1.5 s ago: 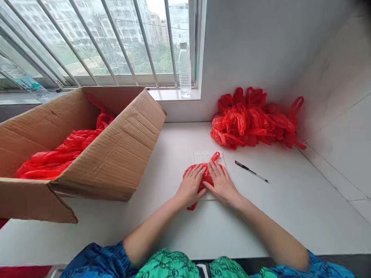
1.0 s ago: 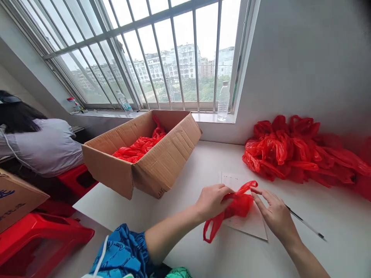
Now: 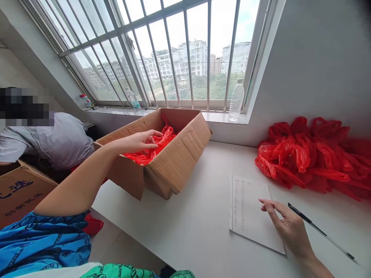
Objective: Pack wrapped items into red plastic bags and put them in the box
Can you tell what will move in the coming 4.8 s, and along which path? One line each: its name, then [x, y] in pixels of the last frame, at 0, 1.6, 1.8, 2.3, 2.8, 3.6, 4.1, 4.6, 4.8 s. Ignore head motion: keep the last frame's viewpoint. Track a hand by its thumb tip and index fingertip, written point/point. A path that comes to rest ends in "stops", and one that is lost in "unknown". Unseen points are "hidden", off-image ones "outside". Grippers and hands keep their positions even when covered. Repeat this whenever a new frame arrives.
red plastic bag: hidden [288, 144] [275, 145] [273, 138] [241, 190] [250, 197] stops
left hand: [160, 148]/[163, 137] [213, 198]/[219, 201] [229, 205]/[230, 210] [227, 205]/[228, 210] [223, 193]/[223, 197] [233, 179]/[235, 178] [248, 204]/[252, 184] [248, 204]/[252, 184] unknown
right hand: [266, 206]/[261, 203] [267, 145]/[266, 141] [265, 141]/[271, 139] [283, 138]/[282, 135] [263, 200]/[255, 188] [287, 201]/[279, 194] [249, 198]/[255, 181] [249, 198]/[253, 183] [248, 198]/[252, 183]

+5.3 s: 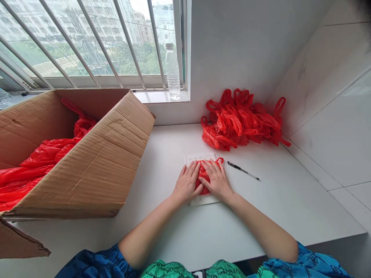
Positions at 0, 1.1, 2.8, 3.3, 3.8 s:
red plastic bag: [203, 177] [203, 178] [196, 184] [198, 192] hidden
left hand: [201, 183]/[202, 164] [202, 184]/[201, 166] [195, 171]/[199, 176] [193, 176]/[200, 182] unknown
right hand: [200, 178]/[201, 163] [201, 179]/[201, 165] [210, 177]/[204, 177] [211, 181]/[205, 178] [212, 183]/[206, 182]

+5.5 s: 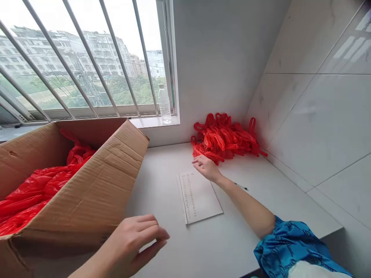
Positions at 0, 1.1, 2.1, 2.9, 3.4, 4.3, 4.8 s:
red plastic bag: [204, 151] [188, 195] [187, 199] [188, 202] [195, 199] [195, 211] [193, 206]
left hand: [158, 236]/[162, 239] [191, 204]/[184, 204] [172, 189]/[175, 189] [182, 188]/[185, 191] [186, 192]/[184, 177] [182, 217]/[183, 223] [194, 225]/[179, 228]
right hand: [195, 165]/[192, 164] [195, 200]/[186, 193] [207, 185]/[212, 190] [195, 189]/[195, 186] [202, 186]/[204, 181] [202, 208]/[202, 205] [202, 204]/[200, 201]

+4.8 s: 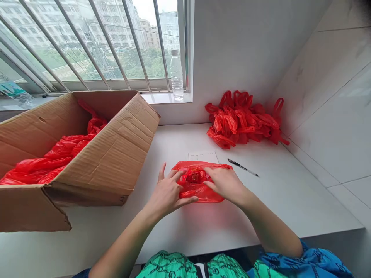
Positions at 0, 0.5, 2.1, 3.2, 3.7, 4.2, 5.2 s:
left hand: [198, 198]/[183, 199] [190, 184]/[184, 199] [187, 187]/[188, 175] [196, 194]/[192, 198] [189, 190]/[192, 184] [189, 186]/[191, 179] [190, 182]/[194, 169]

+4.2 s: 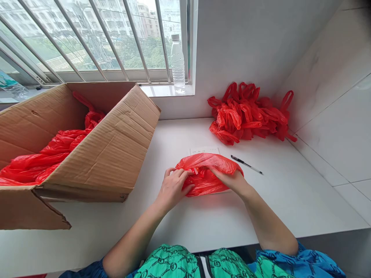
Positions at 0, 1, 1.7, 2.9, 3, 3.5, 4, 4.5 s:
left hand: [191, 184]/[193, 176] [193, 179]/[196, 167] [187, 173]/[187, 174] [183, 175]/[185, 172] [186, 183]/[191, 179] [184, 190]/[191, 179] [172, 167]/[175, 170] [160, 119]/[166, 116]

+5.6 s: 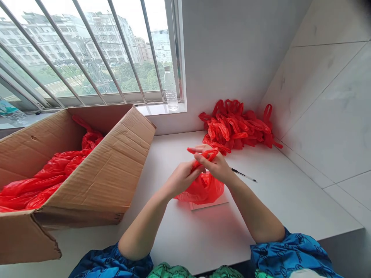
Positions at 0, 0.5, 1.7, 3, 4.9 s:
red plastic bag: [202, 186] [196, 184] [196, 188] [199, 202] hidden
left hand: [202, 165]/[201, 174] [190, 153]/[196, 160] [182, 178]/[182, 172] [204, 212]/[196, 201] [142, 205]/[152, 198]
right hand: [198, 156]/[191, 151] [200, 160]/[194, 161] [214, 194]/[213, 165] [205, 197]/[205, 203] [210, 157]/[210, 156]

